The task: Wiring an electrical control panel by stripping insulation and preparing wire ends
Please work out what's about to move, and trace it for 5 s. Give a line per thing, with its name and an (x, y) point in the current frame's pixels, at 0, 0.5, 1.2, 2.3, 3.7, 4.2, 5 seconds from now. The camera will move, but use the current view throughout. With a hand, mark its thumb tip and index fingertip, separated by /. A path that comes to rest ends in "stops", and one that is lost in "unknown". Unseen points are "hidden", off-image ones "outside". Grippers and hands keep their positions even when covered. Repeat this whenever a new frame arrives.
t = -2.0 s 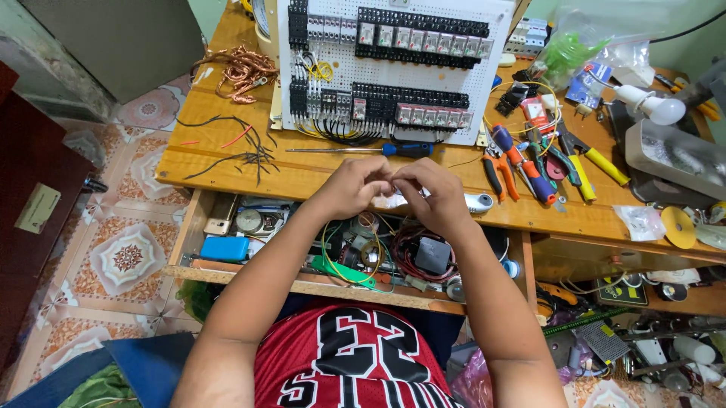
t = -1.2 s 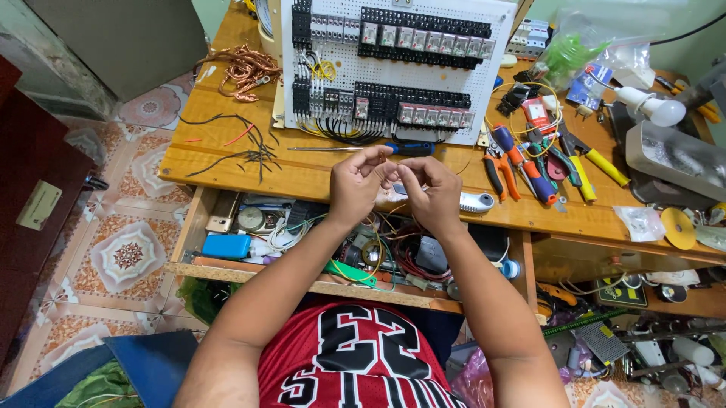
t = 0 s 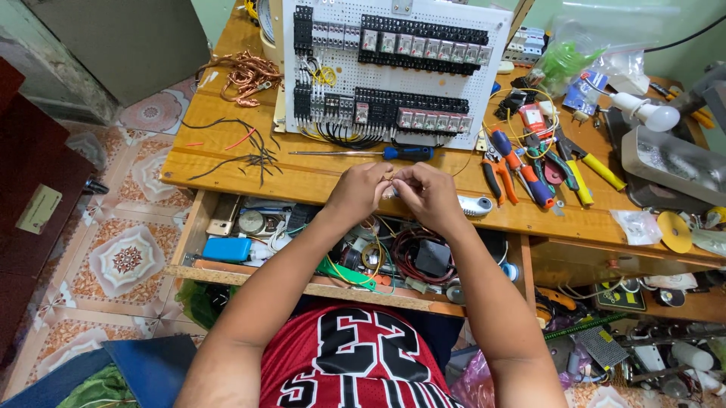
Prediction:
thin yellow wire with stripped copper end: (394, 178) (396, 177) (390, 181) (384, 145) (442, 124) (445, 144) (431, 168)
left hand: (387, 183)/(393, 170) (389, 166)/(392, 158) (379, 162)/(385, 156) (322, 126)/(327, 119) (438, 97)/(452, 95) (434, 147)/(444, 150) (425, 191)/(433, 185)
right hand: (396, 182)/(396, 180) (405, 173)/(401, 171) (397, 183)/(397, 182) (432, 160)/(429, 155) (420, 155)/(423, 111) (452, 140)/(447, 143) (439, 156)/(436, 153)

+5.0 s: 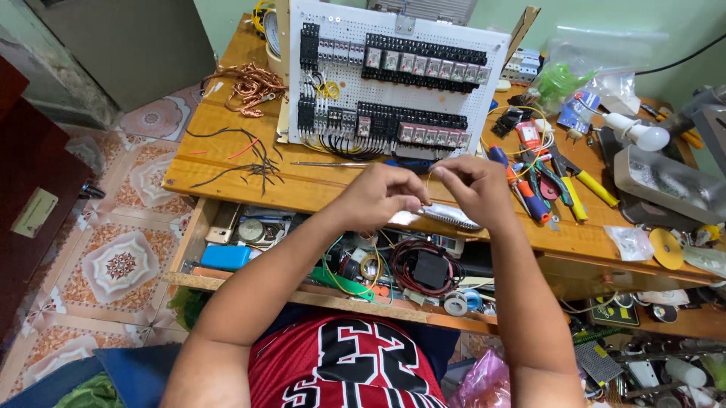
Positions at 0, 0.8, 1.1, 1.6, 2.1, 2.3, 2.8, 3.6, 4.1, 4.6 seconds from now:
thin yellow wire with stripped copper end: (429, 181) (426, 180) (410, 172) (429, 185) (409, 175) (409, 179) (431, 193) (430, 193) (414, 199) (400, 206)
left hand: (423, 203)/(430, 198) (422, 203)/(428, 194) (405, 152)/(409, 148) (428, 216)/(427, 213) (400, 140)/(403, 134) (401, 138)/(406, 134) (412, 235)/(416, 223) (412, 236)/(427, 202) (414, 182)/(419, 179) (400, 174)/(407, 173)
right hand: (436, 170)/(433, 167) (439, 167)/(440, 165) (413, 188)/(411, 186) (437, 172)/(443, 172) (419, 202)/(409, 182) (420, 205)/(411, 189) (440, 184)/(437, 181) (437, 183)/(434, 182) (421, 219)/(410, 213) (405, 227)/(400, 217)

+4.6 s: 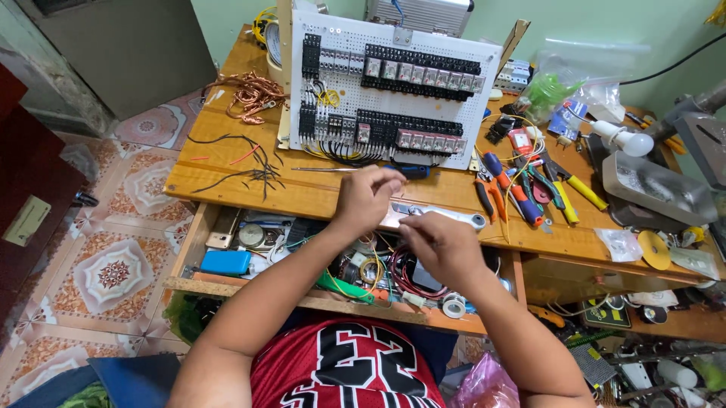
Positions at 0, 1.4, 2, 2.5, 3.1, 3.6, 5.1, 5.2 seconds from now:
thin yellow wire with stripped copper end: (398, 212) (405, 199) (428, 219) (397, 211) (405, 215) (402, 207) (403, 162) (404, 163)
left hand: (398, 181)/(405, 180) (391, 198)/(406, 166) (424, 223)/(431, 221) (395, 189)/(405, 186) (401, 218)/(410, 177) (393, 197)/(403, 192) (380, 180)/(385, 165) (378, 181)/(382, 167)
right hand: (404, 232)/(399, 222) (419, 204)/(416, 197) (421, 206)/(414, 205) (397, 222)/(396, 217) (410, 213)/(411, 209) (404, 220)/(402, 212) (462, 170)/(476, 144) (454, 167)/(462, 138)

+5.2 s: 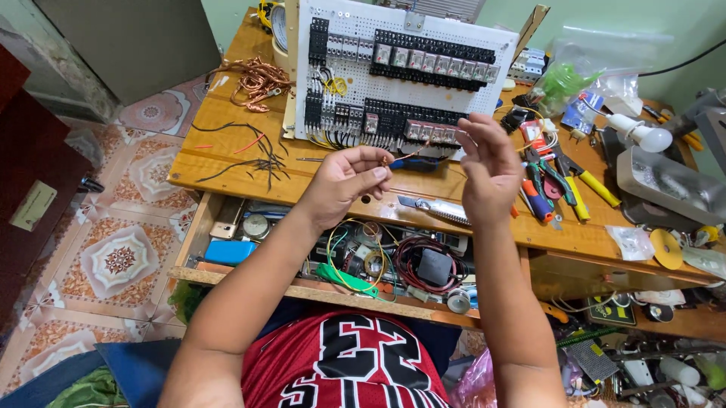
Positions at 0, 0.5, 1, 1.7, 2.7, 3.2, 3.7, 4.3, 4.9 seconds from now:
thin yellow wire with stripped copper end: (413, 154) (396, 189) (387, 186) (385, 178) (402, 190) (395, 184) (392, 181) (411, 180) (415, 188)
left hand: (385, 172)/(389, 158) (387, 186)/(380, 173) (372, 131)/(366, 127) (384, 154)/(378, 150) (395, 189)/(397, 189) (385, 169)/(387, 171) (391, 167)/(390, 170) (406, 179)/(402, 181) (412, 188)/(410, 189)
right hand: (464, 160)/(474, 129) (404, 172)/(418, 154) (390, 196)/(395, 198) (395, 203)/(409, 153) (412, 183)/(403, 184) (402, 192)/(397, 190) (397, 193)/(395, 189) (416, 180)/(410, 180) (421, 173)/(417, 169)

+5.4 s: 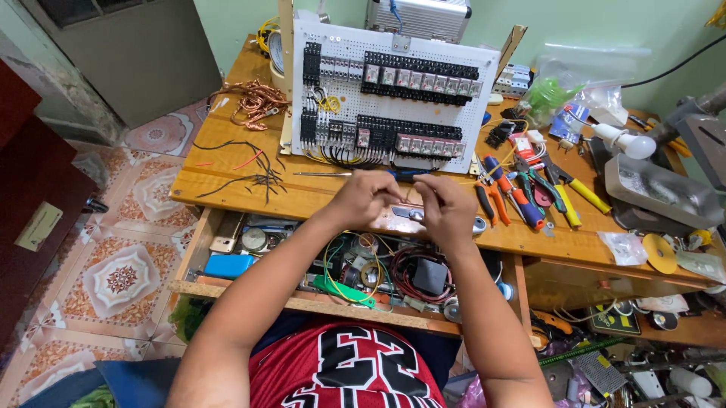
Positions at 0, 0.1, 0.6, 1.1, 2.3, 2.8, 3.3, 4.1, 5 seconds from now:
thin yellow wire with stripped copper end: (408, 193) (411, 188) (407, 185) (407, 200) (395, 187) (404, 189) (407, 190) (398, 184) (399, 182)
left hand: (398, 196)/(399, 200) (407, 189)/(405, 197) (407, 189)/(403, 187) (403, 203)/(400, 201) (388, 166)/(385, 160) (390, 186)/(385, 185) (402, 208)/(407, 200) (387, 176)/(372, 170) (387, 182)/(384, 173)
right hand: (419, 184)/(414, 179) (416, 185)/(412, 181) (411, 183)/(407, 177) (413, 190)/(408, 186) (391, 199)/(388, 202) (402, 195)/(401, 194) (405, 189)/(404, 201) (407, 188)/(401, 192) (411, 182)/(403, 186)

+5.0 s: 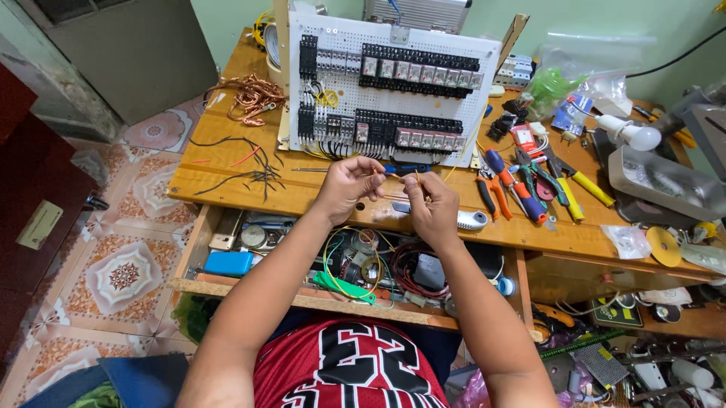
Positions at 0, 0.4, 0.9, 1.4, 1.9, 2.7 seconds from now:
thin yellow wire with stripped copper end: (397, 177) (403, 177) (399, 180) (394, 192) (398, 189) (399, 186)
left hand: (385, 177)/(382, 168) (384, 173)/(388, 168) (391, 175)/(383, 170) (390, 171)/(391, 172) (397, 196)/(391, 191) (395, 188)/(395, 194)
right hand: (409, 178)/(401, 181) (413, 174)/(407, 178) (403, 184)/(400, 185) (391, 193)/(389, 197) (402, 186)/(400, 182) (399, 190)/(396, 181)

